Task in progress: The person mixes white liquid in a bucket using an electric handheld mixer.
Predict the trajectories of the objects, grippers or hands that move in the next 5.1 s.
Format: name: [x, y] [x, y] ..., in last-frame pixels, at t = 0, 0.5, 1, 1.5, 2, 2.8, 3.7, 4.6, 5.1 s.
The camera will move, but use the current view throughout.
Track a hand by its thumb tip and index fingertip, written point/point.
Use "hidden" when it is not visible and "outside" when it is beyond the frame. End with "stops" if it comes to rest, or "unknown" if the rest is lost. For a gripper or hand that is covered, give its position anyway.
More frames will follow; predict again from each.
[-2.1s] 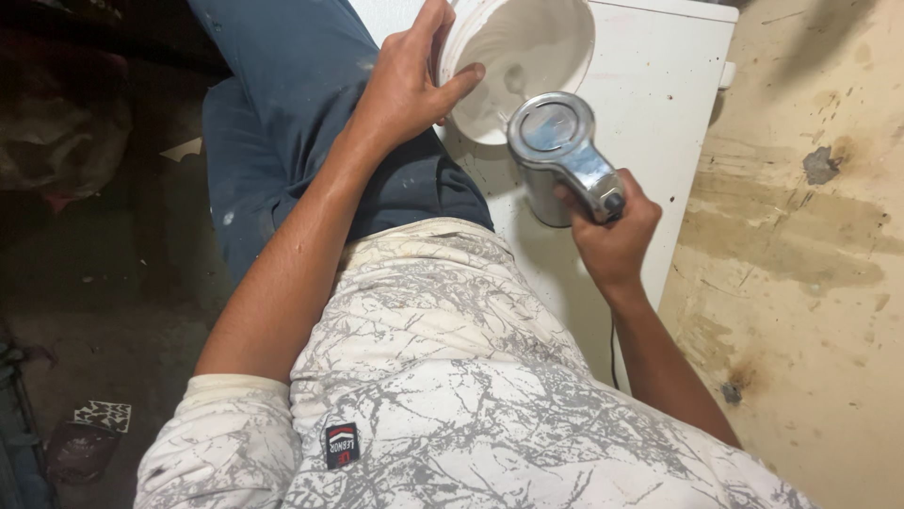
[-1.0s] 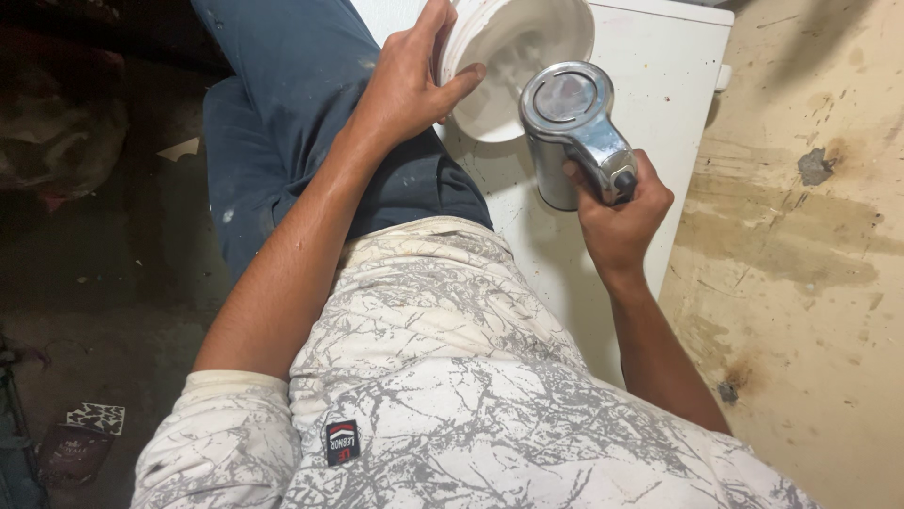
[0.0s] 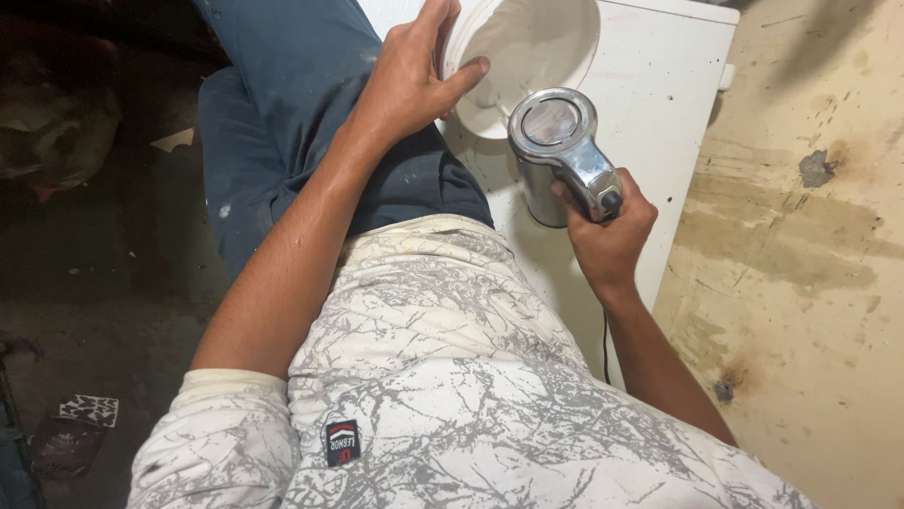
silver electric hand mixer: [562, 154] [568, 137] [569, 138] [557, 157] [552, 146] [581, 146] [596, 124] [582, 121] [550, 151]
right hand: [556, 184]/[580, 184] [561, 170]/[587, 172] [561, 169]/[586, 172] [549, 189]/[573, 192] [545, 179]/[570, 181] [570, 175]/[595, 175] [583, 156]/[610, 147] [571, 154]/[597, 149] [543, 184]/[570, 190]

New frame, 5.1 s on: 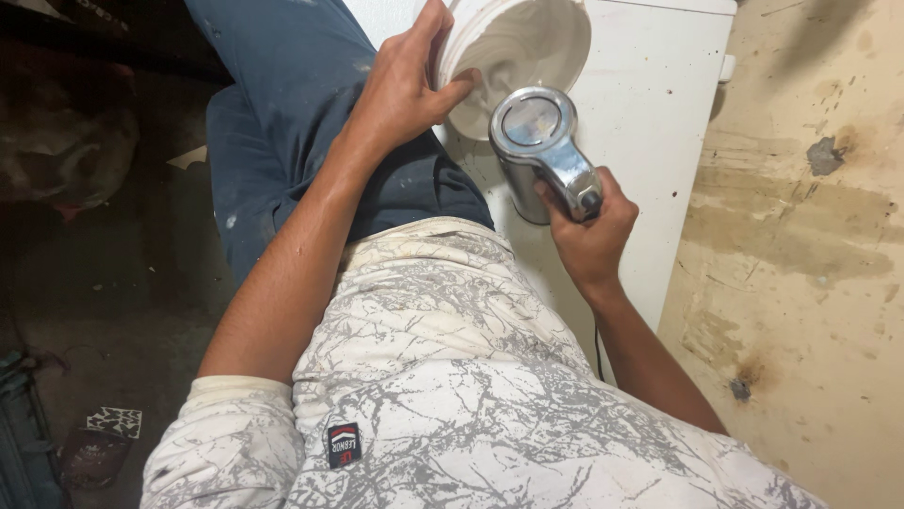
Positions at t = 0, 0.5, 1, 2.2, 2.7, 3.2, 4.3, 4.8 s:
silver electric hand mixer: [544, 153] [545, 148] [570, 136] [571, 133] [565, 139] [568, 136] [565, 146] [563, 132]
right hand: [539, 185]/[566, 190] [541, 178]/[567, 179] [564, 166]/[587, 166] [564, 164]/[591, 166] [561, 168]/[587, 175] [564, 166]/[589, 169] [561, 171]/[586, 172] [558, 163]/[583, 167]

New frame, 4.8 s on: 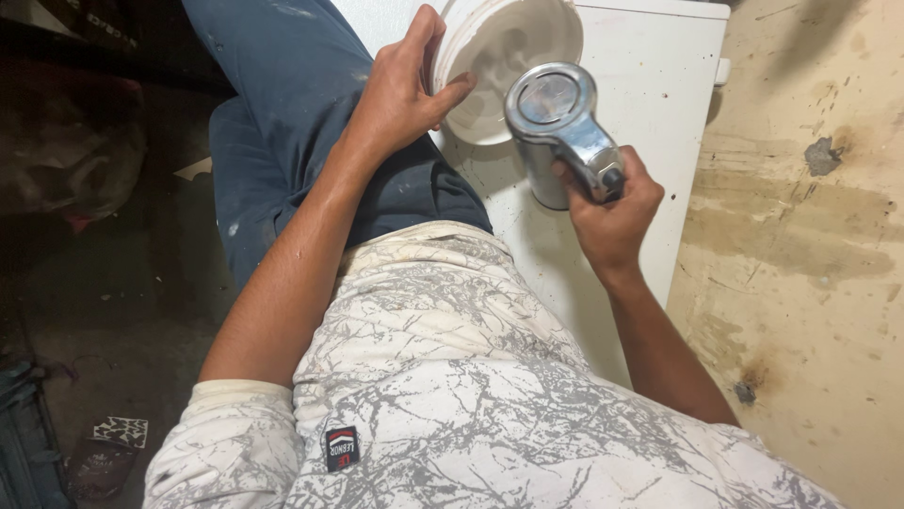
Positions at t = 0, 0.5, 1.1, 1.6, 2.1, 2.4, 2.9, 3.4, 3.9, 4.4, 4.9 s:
right hand: [556, 164]/[581, 167] [559, 169]/[584, 170] [558, 170]/[582, 172] [560, 167]/[585, 168] [566, 158]/[592, 153] [558, 174]/[580, 168] [559, 166]/[585, 167] [557, 167]/[582, 160] [566, 165]/[591, 160] [559, 172]/[583, 160] [552, 171]/[575, 168]

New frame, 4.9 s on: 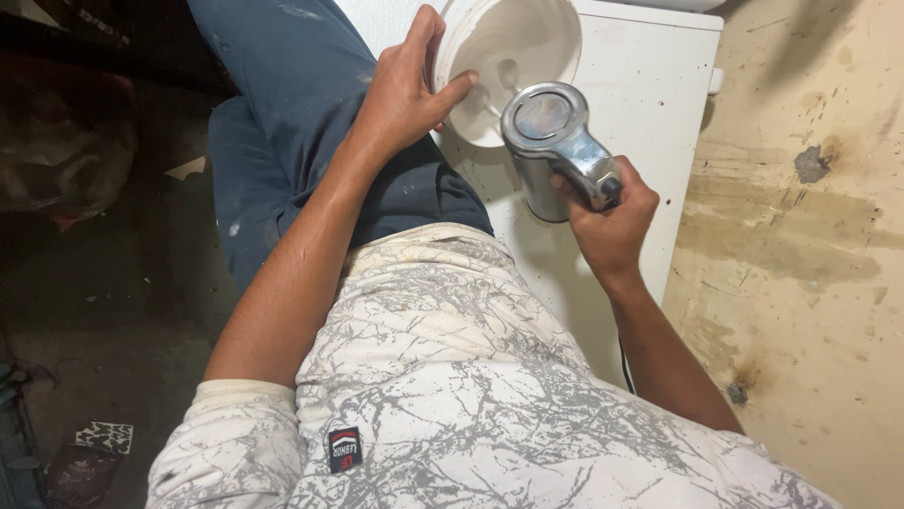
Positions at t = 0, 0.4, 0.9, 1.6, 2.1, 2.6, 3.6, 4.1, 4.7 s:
silver electric hand mixer: [557, 150] [566, 136] [573, 146] [560, 149] [562, 145] [579, 154] [563, 178] [598, 175] [581, 175]
white plastic bucket: [504, 68] [506, 68] [510, 67] [507, 68] [508, 76] [505, 76] [499, 73] [514, 130] [517, 140]
left hand: [471, 77]/[442, 38] [475, 76]/[445, 39] [477, 76]/[449, 38] [475, 78]/[445, 37] [474, 82]/[447, 47] [473, 79]/[446, 47] [459, 72]/[430, 49] [481, 127]/[444, 120] [478, 122]/[449, 119]
right hand: [555, 177]/[578, 174] [559, 166]/[583, 158] [566, 172]/[591, 173] [558, 175]/[583, 174] [559, 174]/[585, 177] [573, 179]/[598, 173] [561, 203]/[587, 200] [601, 186]/[627, 165] [592, 194]/[593, 149]

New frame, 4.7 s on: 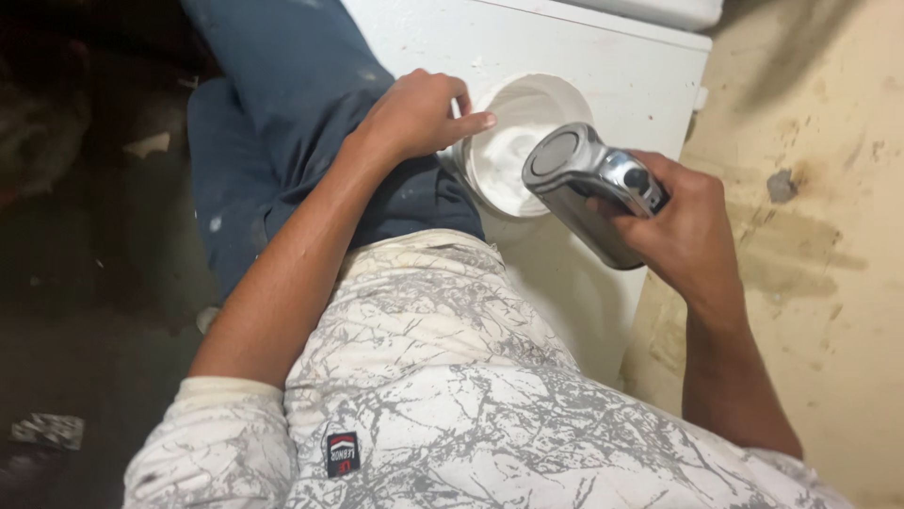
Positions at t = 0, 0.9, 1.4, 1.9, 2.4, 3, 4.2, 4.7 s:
silver electric hand mixer: [593, 188] [602, 162] [623, 154] [616, 177] [577, 168] [561, 158] [572, 162] [598, 133]
white plastic bucket: [527, 146] [558, 154] [559, 157] [552, 155] [532, 135] [537, 126] [536, 117] [528, 121]
left hand: [490, 124]/[459, 118] [518, 132]/[489, 122] [518, 133]/[488, 124] [517, 128]/[491, 116] [504, 90]/[471, 90] [510, 81]/[470, 84] stops
right hand: [602, 208]/[606, 162] [630, 203]/[621, 144] [641, 193]/[641, 132] [624, 205]/[631, 154] [607, 204]/[598, 140] [588, 194]/[575, 134] [604, 201]/[589, 137] [602, 151]/[616, 94]

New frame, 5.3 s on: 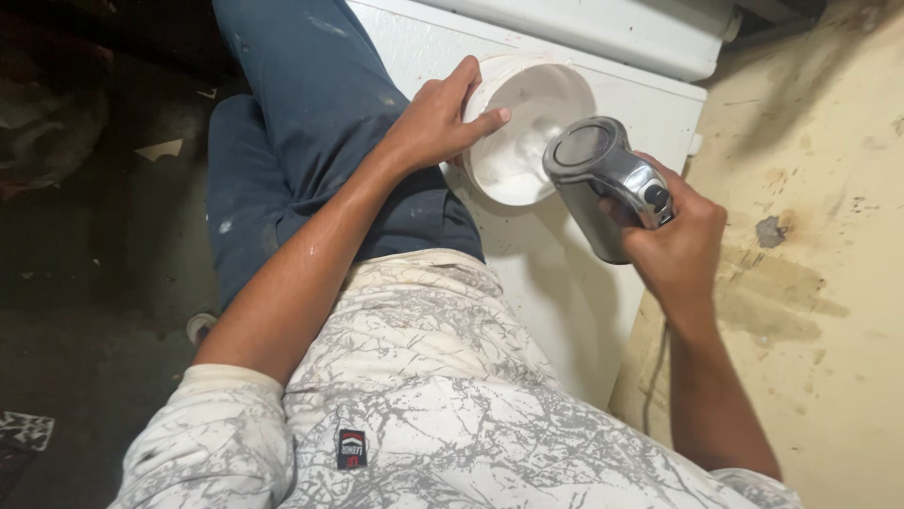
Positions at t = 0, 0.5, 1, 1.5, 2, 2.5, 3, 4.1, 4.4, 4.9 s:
silver electric hand mixer: [606, 184] [572, 190] [593, 153] [598, 193] [565, 177] [605, 178] [579, 198] [582, 164] [579, 200] [565, 194]
white plastic bucket: [527, 130] [526, 111] [527, 137] [526, 139] [526, 141] [527, 141] [525, 141] [519, 154] stops
left hand: [508, 113]/[477, 93] [500, 96]/[466, 89] [507, 130]/[471, 112] [502, 122]/[467, 109] [504, 123]/[465, 108] [501, 124]/[466, 110] [502, 121]/[467, 103] [508, 132]/[473, 113] stops
right hand: [609, 202]/[633, 152] [574, 215]/[592, 155] [605, 168]/[613, 109] [612, 214]/[603, 163] [594, 203]/[576, 142] [616, 194]/[617, 141] [589, 217]/[592, 160] [588, 188]/[608, 129] [590, 220]/[589, 165] [581, 217]/[575, 157]

